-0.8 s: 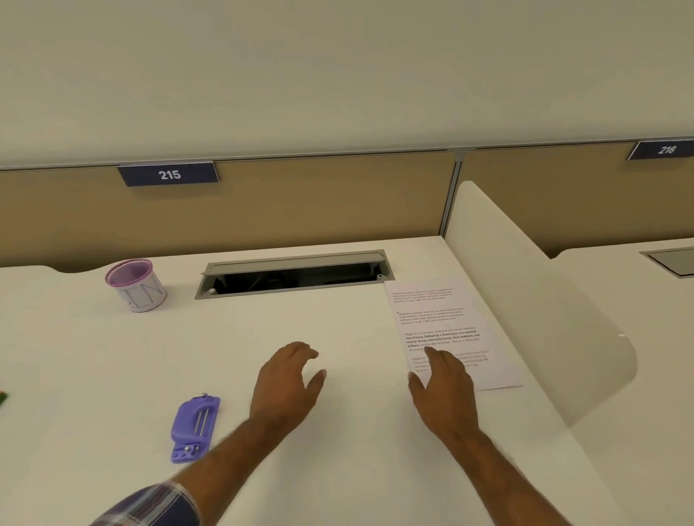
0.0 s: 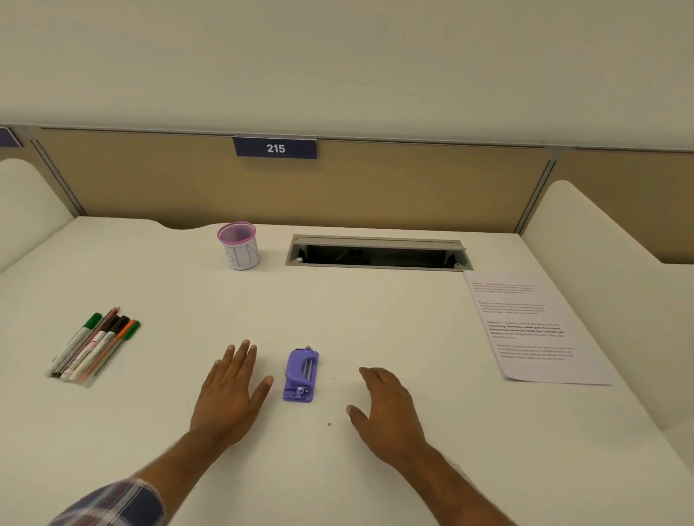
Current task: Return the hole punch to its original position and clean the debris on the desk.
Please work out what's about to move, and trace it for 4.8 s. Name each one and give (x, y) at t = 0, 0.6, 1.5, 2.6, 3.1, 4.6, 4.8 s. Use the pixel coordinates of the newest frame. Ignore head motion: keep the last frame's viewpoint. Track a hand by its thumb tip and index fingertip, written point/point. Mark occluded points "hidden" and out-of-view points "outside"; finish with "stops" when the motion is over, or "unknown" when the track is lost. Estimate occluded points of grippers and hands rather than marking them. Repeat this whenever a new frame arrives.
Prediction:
purple hole punch: (301, 374) (299, 374) (312, 358) (333, 267) stops
left hand: (266, 377)/(250, 345) (270, 387)/(259, 349) (289, 335)/(282, 306) (290, 333)/(283, 304) (290, 333)/(283, 306) (266, 314)/(257, 287) (266, 313)/(258, 287)
right hand: (351, 399)/(363, 361) (294, 402)/(310, 345) (298, 380)/(321, 342) (316, 270)/(355, 265) (330, 286)/(365, 281) (318, 301)/(315, 303) (288, 270)/(287, 271)

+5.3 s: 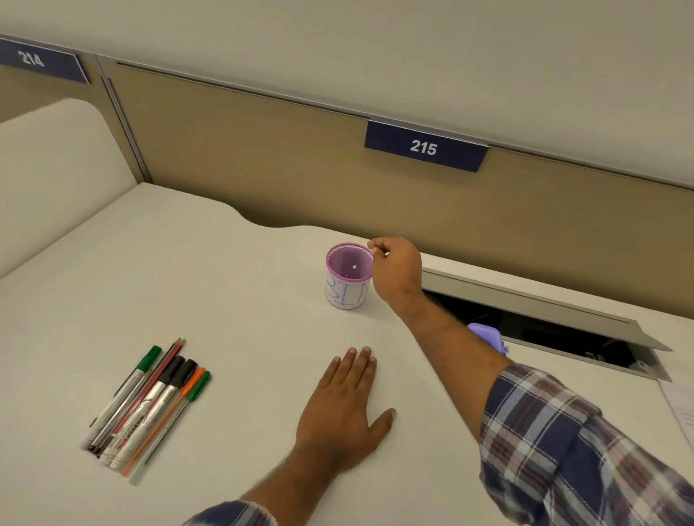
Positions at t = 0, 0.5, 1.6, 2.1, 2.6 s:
right hand: (379, 249)/(367, 249) (413, 302)/(409, 300) outside outside (396, 297)/(394, 303)

